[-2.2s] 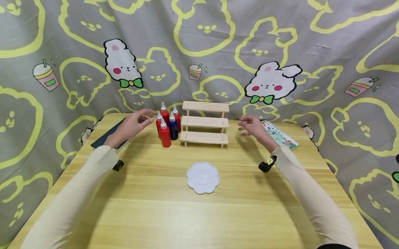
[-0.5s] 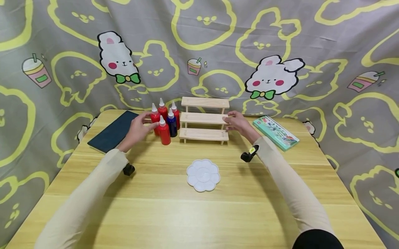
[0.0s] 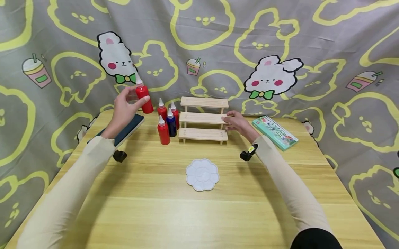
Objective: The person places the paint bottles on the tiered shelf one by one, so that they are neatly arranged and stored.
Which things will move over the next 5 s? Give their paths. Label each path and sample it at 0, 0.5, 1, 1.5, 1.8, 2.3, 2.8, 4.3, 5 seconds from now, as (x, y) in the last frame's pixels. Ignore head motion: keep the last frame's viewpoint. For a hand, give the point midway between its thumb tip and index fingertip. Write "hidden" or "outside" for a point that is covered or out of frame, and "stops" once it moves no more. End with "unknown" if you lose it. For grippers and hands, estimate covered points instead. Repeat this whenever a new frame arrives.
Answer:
red paint bottle: (144, 98) (169, 90) (190, 94) (202, 93) (208, 92) (216, 91) stops
left hand: (143, 92) (169, 84) (191, 88) (203, 87) (210, 85) (218, 85) (219, 85) (185, 97) (160, 108)

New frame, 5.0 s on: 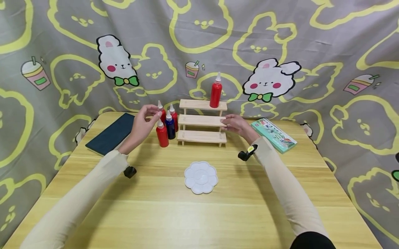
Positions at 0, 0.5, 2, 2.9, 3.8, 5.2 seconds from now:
red paint bottle: (162, 135) (163, 135) (161, 126) (178, 104) (190, 95) (194, 92)
left hand: (159, 110) (162, 122) (160, 119) (177, 95) (192, 88) (196, 85)

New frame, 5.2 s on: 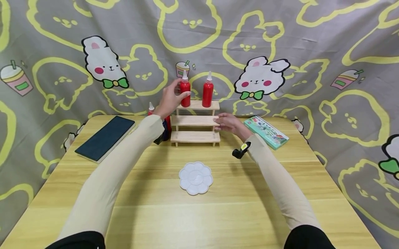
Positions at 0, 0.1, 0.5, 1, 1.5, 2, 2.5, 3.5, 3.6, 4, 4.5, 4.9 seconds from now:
left hand: (187, 85) (187, 85) (187, 86) (181, 86) (160, 89) (155, 109) (161, 120) (163, 126) (163, 126) (164, 126) (163, 127) (163, 119)

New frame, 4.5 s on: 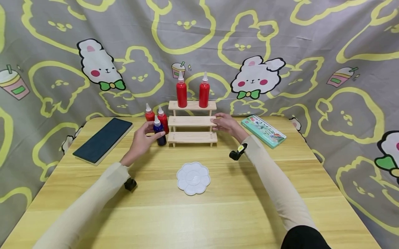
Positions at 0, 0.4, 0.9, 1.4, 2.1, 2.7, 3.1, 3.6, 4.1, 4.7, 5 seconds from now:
blue paint bottle: (160, 133) (160, 125) (170, 118) (181, 114) (198, 112) (205, 110) stops
left hand: (160, 128) (160, 120) (170, 111) (181, 106) (200, 104) (208, 104) (208, 104) (208, 104) (208, 104) (203, 107) (193, 108)

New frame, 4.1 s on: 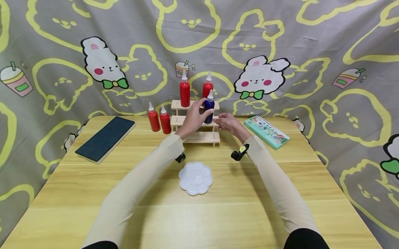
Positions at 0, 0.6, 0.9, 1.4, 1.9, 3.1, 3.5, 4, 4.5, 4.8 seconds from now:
red paint bottle: (165, 122) (165, 122) (165, 122) (165, 122) (165, 122) (166, 126) (166, 127) (164, 124) (163, 118) (161, 115)
left hand: (212, 104) (206, 107) (197, 108) (169, 108) (163, 114) (165, 123) (166, 123) (163, 119) (161, 112) (157, 108)

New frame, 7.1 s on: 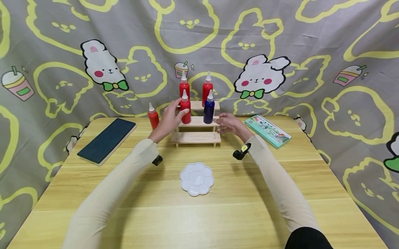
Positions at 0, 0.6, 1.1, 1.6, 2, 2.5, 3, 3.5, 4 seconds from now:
left hand: (186, 104) (187, 104) (182, 104) (162, 100) (148, 101) (150, 107) (153, 115) (156, 112) (170, 111)

